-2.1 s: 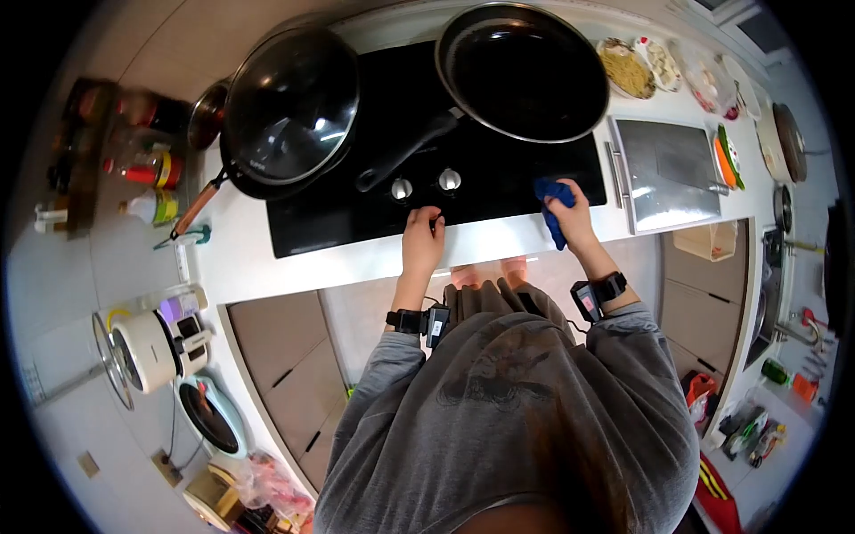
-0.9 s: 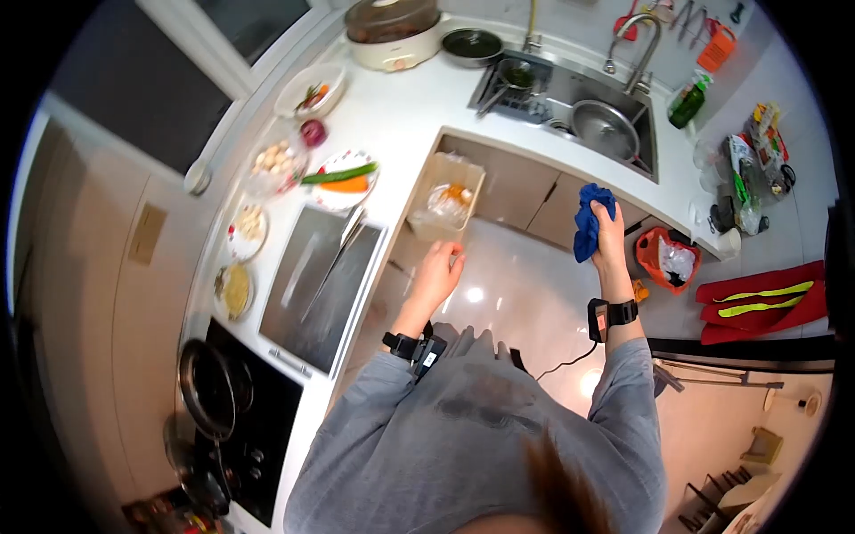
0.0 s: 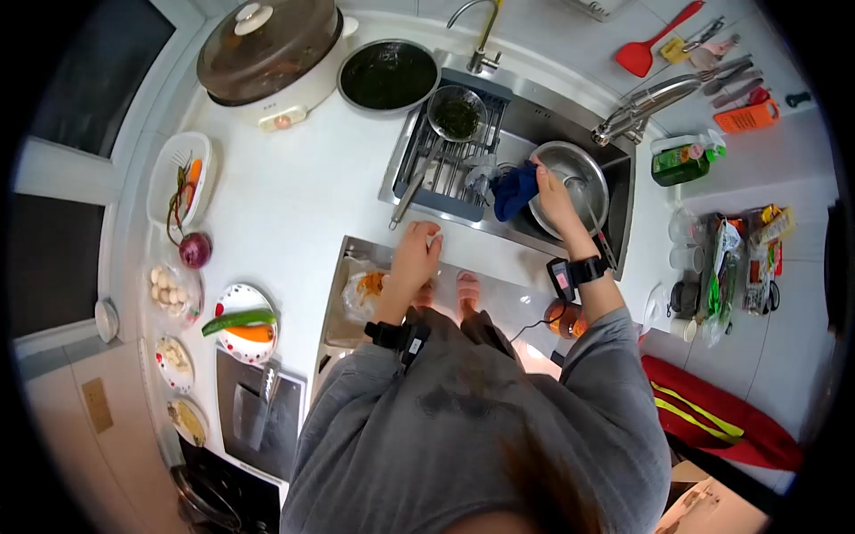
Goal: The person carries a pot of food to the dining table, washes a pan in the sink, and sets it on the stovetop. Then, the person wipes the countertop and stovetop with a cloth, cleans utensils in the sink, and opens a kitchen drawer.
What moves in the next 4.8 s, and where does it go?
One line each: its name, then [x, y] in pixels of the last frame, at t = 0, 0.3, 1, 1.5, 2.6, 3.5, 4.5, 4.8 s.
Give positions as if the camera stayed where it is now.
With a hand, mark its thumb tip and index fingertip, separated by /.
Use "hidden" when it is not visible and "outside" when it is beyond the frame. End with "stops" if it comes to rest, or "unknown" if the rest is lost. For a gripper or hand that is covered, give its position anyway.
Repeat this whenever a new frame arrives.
blue cleaning cloth: [513, 190] [526, 196] [555, 177] [517, 194] [474, 205] [486, 196] [486, 195] [479, 195]
steel ladle: [589, 214] [589, 214] [589, 214] [589, 214] [579, 219] [562, 156] [565, 213] [553, 192]
left hand: [439, 233]/[435, 225] [441, 225]/[435, 219] [459, 224]/[452, 217] [482, 197]/[483, 175] [474, 197]/[469, 177] [494, 197]/[479, 168] [500, 203]/[488, 175] [546, 223]/[540, 229]
right hand: [540, 164]/[531, 157] [554, 160]/[543, 155] [589, 143]/[569, 143] [578, 184]/[566, 182] [587, 234]/[580, 232] [572, 202]/[572, 184] [579, 235]/[572, 228] [558, 234]/[553, 221]

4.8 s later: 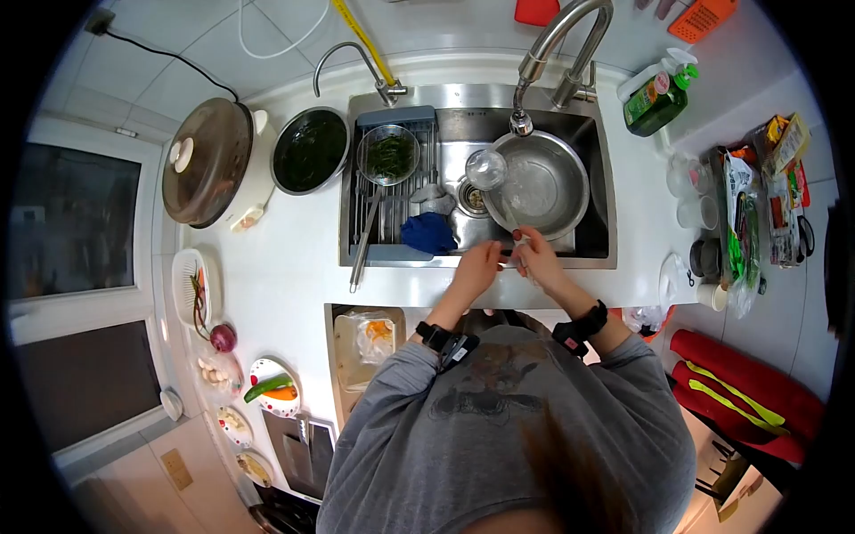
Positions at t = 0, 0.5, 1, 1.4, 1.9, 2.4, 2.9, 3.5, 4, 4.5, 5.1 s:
steel ladle: [502, 200] [483, 188] [497, 188] [503, 189] [511, 189] [511, 196] [506, 186] [509, 179] [499, 195] [494, 220] [486, 188]
left hand: [497, 241]/[497, 247] [500, 228]/[509, 232] [517, 228]/[517, 230] [485, 221]/[488, 228] [495, 210]/[499, 218] [499, 213]/[501, 220] [492, 214]/[487, 204] [491, 203]/[489, 189] [479, 227]/[480, 202] [459, 239]/[472, 206] [495, 154]/[492, 142]
right hand: [519, 245]/[514, 230] [505, 241]/[501, 215] [518, 244]/[513, 220] [596, 148]/[594, 151] [583, 60]/[589, 77] [588, 68]/[587, 87] [588, 73]/[587, 86] [587, 72]/[589, 84] [584, 70]/[588, 76] [508, 224]/[499, 205] [496, 192]/[500, 191]

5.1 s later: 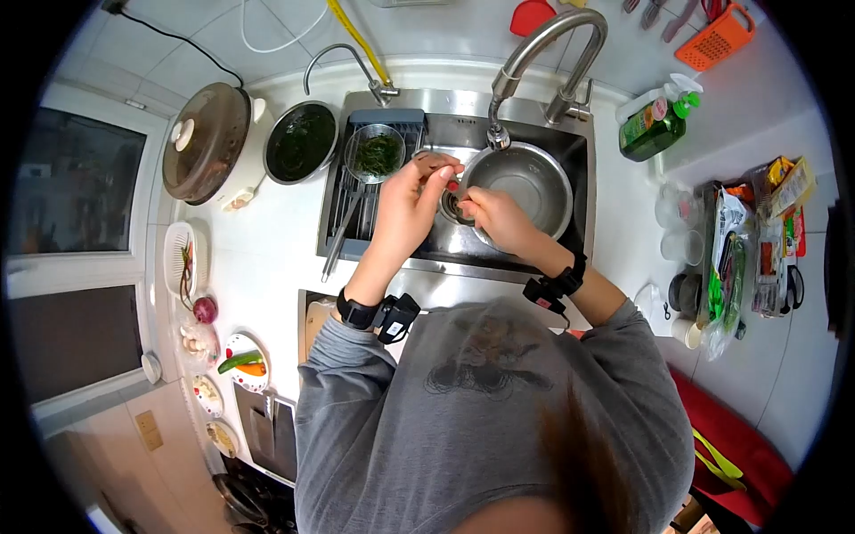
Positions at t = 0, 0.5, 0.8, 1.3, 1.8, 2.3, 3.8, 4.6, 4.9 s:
blue cleaning cloth: [406, 228] [406, 228] [406, 228] [406, 228] [406, 228] [406, 228] [445, 81] [601, 122] [591, 112]
steel ladle: [456, 198] [451, 83] [478, 2] outside outside outside stops
left hand: [452, 170]/[452, 157] [458, 11]/[451, 10] outside outside outside [373, 99]/[359, 66] [410, 203]/[404, 193] [477, 200]/[470, 188] [503, 224]/[491, 208]
right hand: [460, 204]/[467, 203] [496, 171]/[501, 171] [568, 30]/[555, 16] outside outside [512, 40]/[517, 9] [428, 100]/[426, 83] [599, 147]/[596, 128] [588, 136]/[581, 116]

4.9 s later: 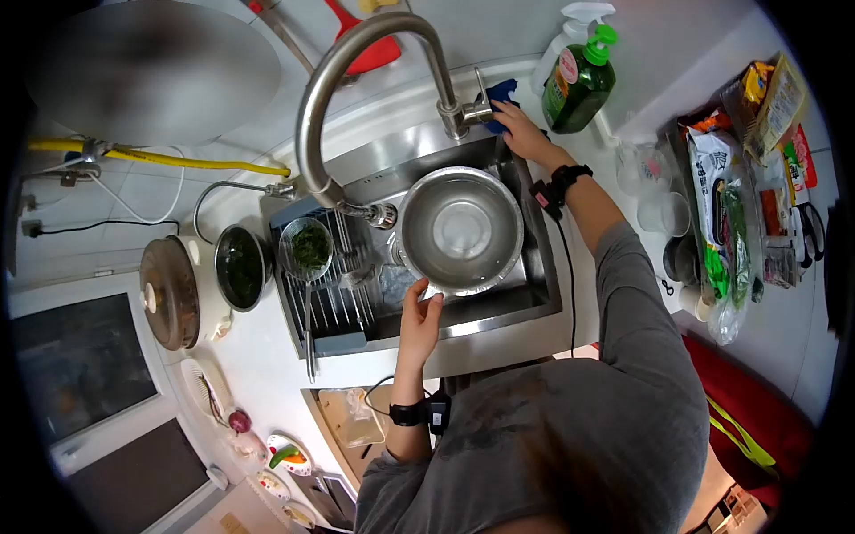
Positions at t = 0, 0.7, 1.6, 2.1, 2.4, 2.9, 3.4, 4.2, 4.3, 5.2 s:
blue cleaning cloth: [501, 101] [535, 185] [340, 372] [335, 364] [339, 356] [343, 351] [336, 348] [330, 370] [327, 376] [335, 404]
gray dishcloth: [395, 284] [395, 284] [395, 284] [390, 292] [402, 275] [349, 306] [345, 301] [337, 324] [337, 324] hidden
left hand: [436, 293]/[422, 275] [446, 322]/[435, 302] [338, 420]/[329, 403] [347, 367]/[337, 358] [348, 362]/[339, 351] [336, 350]/[330, 339] [338, 353]/[321, 343] [329, 439]/[333, 440] [339, 457]/[343, 458] outside
right hand: [510, 131]/[491, 113] [550, 213]/[532, 204] [363, 383]/[340, 380] [397, 296]/[398, 294] [423, 292]/[425, 287] [361, 314]/[371, 310] [363, 327]/[364, 319] [331, 370]/[339, 367] [332, 393]/[326, 388] [360, 524]/[352, 521]

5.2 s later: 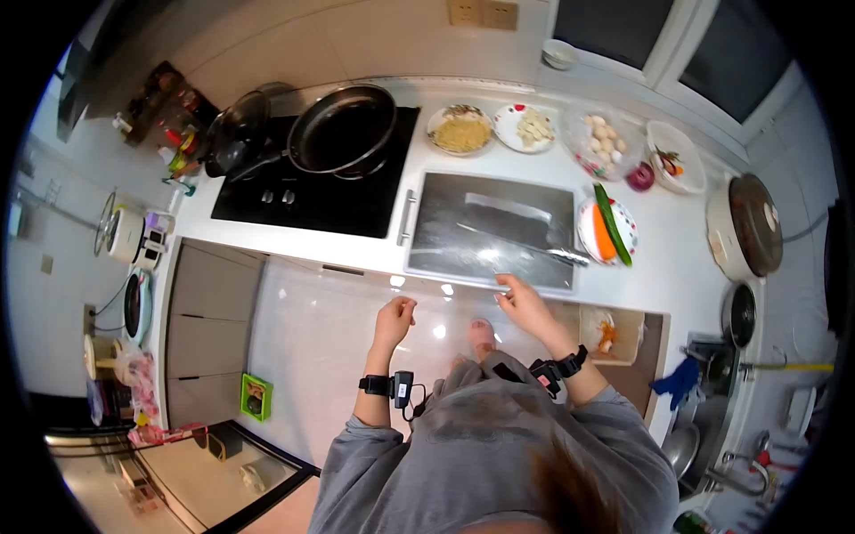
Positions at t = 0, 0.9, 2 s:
kitchen drawer with dish rack: [342, 271] hidden [337, 308]
left hand: [412, 299]/[414, 302] [310, 252]/[313, 254] [299, 298]/[303, 302]
right hand: [500, 293]/[500, 275] [360, 251]/[365, 242] [362, 251]/[365, 243]

